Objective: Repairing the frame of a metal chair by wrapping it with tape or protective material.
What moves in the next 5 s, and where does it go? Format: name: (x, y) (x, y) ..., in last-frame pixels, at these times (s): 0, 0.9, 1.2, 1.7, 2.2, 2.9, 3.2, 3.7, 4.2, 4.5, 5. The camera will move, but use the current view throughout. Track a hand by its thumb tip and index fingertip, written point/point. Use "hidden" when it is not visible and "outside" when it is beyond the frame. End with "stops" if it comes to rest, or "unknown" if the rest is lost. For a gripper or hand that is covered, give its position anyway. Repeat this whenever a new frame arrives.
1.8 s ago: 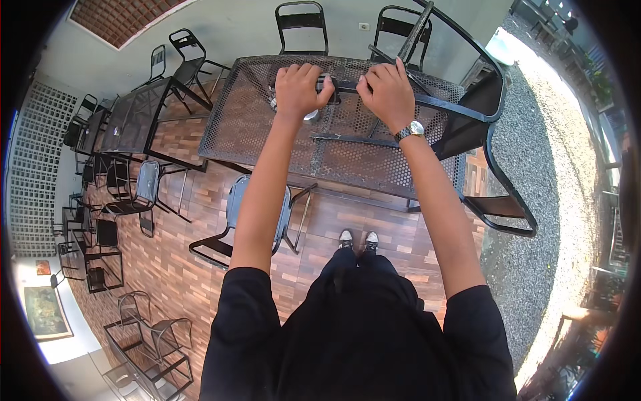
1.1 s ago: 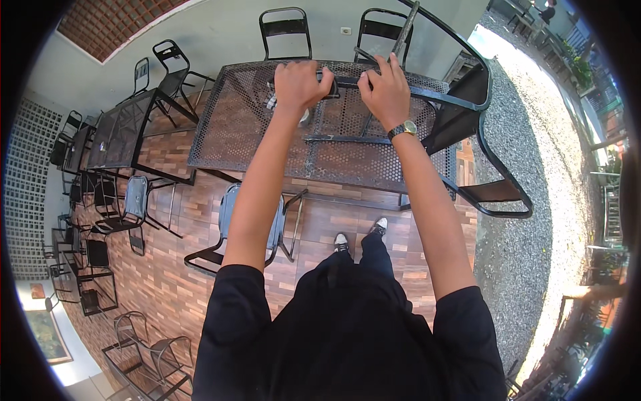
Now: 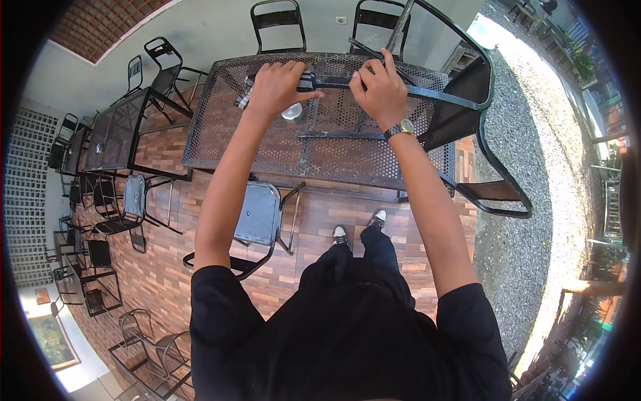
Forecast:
black-and-white checkered cloth: (298, 82) (296, 77) (313, 84) (312, 83) (308, 87) (311, 81) (314, 84) (316, 85) (311, 82) stops
left hand: (321, 96)/(300, 72) (324, 86)/(292, 72) (331, 69)/(312, 71) (321, 75)/(305, 70) (321, 59)/(301, 67) (314, 73)/(308, 68) (323, 68)/(302, 76) (318, 67)/(307, 71) (309, 71)/(301, 71) (303, 72)/(296, 67) (305, 66)/(292, 72)
right hand: (357, 74)/(362, 76) (361, 70)/(366, 73) (362, 71)/(368, 74) (362, 70)/(368, 75) (362, 70)/(368, 74) (358, 71)/(366, 73) (347, 66)/(360, 70) (343, 79)/(350, 73) (358, 90)/(355, 72) (360, 92)/(353, 73) (355, 88)/(357, 65)

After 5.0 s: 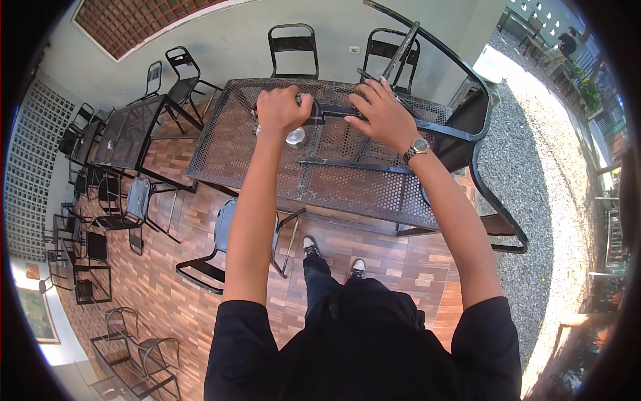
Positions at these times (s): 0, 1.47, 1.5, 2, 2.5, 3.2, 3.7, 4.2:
black-and-white checkered cloth: (306, 110) (300, 118) (303, 117) (302, 114) (300, 110) (317, 113) (355, 108) (324, 112)
left hand: (304, 94)/(292, 99) (307, 95)/(296, 99) (307, 95)/(296, 100) (301, 102)/(290, 102) (297, 97)/(292, 94) (322, 95)/(310, 93) (352, 86)/(355, 78) (312, 94)/(303, 102)
right hand: (349, 119)/(353, 96) (349, 122)/(358, 105) (350, 122)/(359, 105) (347, 122)/(358, 108) (344, 118)/(356, 103) (344, 117)/(354, 99) (365, 108)/(365, 77) (316, 115)/(324, 95)

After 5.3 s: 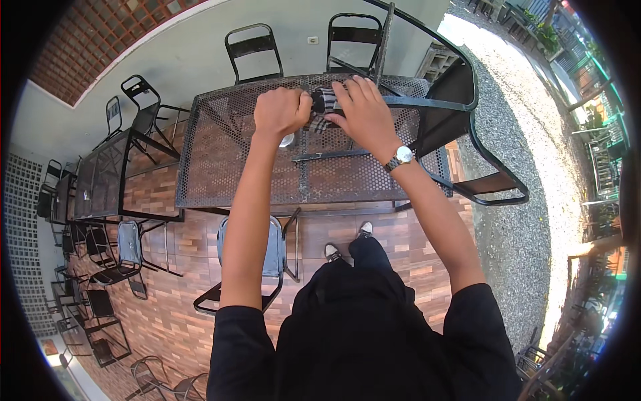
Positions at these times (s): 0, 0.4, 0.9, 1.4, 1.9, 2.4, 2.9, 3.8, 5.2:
left hand: (305, 95)/(298, 105) (305, 96)/(296, 106) (305, 97)/(295, 106) (308, 94)/(297, 103) (308, 94)/(300, 102) (306, 94)/(298, 103) (305, 97)/(296, 102) (301, 100)/(299, 88) (299, 99)/(297, 93)
right hand: (329, 116)/(335, 84) (335, 123)/(346, 89) (337, 123)/(350, 90) (320, 123)/(337, 93) (330, 118)/(346, 89) (328, 118)/(343, 91) (332, 119)/(351, 89) (320, 107)/(326, 86) (312, 108)/(314, 89)

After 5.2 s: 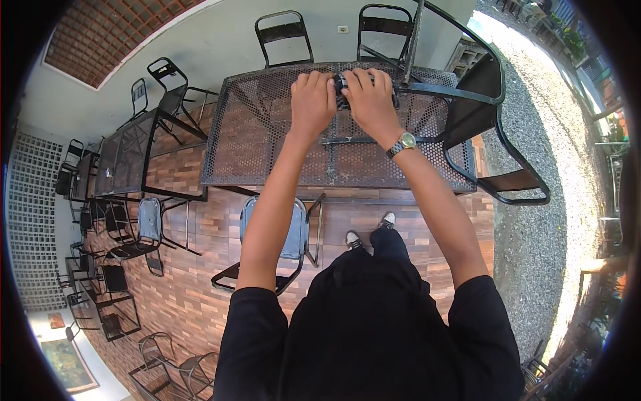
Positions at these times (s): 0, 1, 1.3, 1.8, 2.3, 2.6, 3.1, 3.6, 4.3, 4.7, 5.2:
black-and-white checkered cloth: (346, 90) (357, 94) (342, 95) (352, 92) (340, 83) (361, 84) (320, 94) (324, 89) (325, 98) (329, 90) (319, 93)
left hand: (332, 81)/(330, 76) (330, 81)/(331, 76) (329, 80)/(330, 75) (329, 78)/(331, 72) (327, 67)/(326, 51) (358, 80)/(355, 64) (346, 74)/(340, 76) (325, 73)/(317, 78) (339, 67)/(321, 76) (332, 75)/(324, 78) (334, 54)/(311, 70)
right hand: (344, 92)/(347, 73) (364, 93)/(360, 72) (344, 92)/(343, 72) (359, 92)/(359, 72) (340, 85)/(335, 56) (375, 79)/(372, 74) (373, 86)/(376, 75) (367, 89)/(371, 75) stops

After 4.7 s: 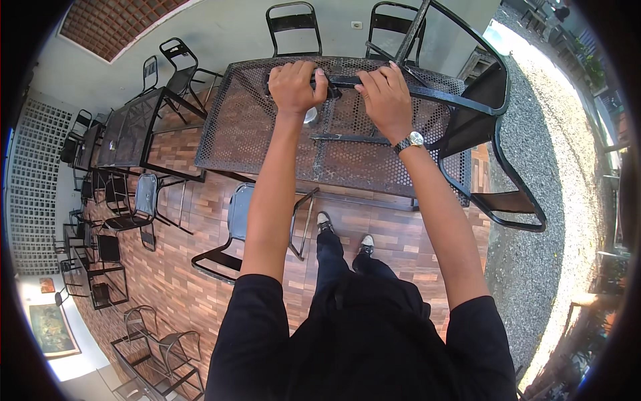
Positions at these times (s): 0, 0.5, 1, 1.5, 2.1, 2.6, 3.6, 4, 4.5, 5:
left hand: (321, 69)/(313, 71) (326, 47)/(306, 63) (313, 68)/(306, 63) (315, 50)/(302, 63) (309, 67)/(306, 68) (313, 49)/(299, 64) (308, 55)/(299, 63) (308, 70)/(305, 64) (314, 58)/(300, 65) (315, 77)/(303, 75)

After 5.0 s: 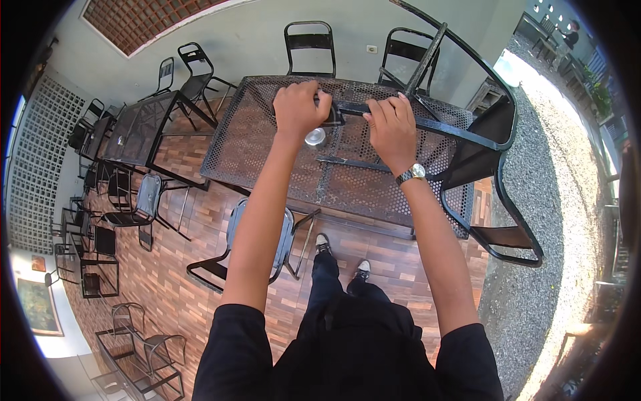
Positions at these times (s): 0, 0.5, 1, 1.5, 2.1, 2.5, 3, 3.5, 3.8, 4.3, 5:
left hand: (323, 102)/(311, 99) (324, 90)/(312, 94) (326, 83)/(314, 89) (319, 88)/(310, 91) (327, 82)/(308, 87) (318, 83)/(312, 86) (321, 88)/(312, 92) (325, 81)/(307, 89) (317, 92)/(312, 94) (320, 87)/(312, 87) (320, 96)/(310, 98)

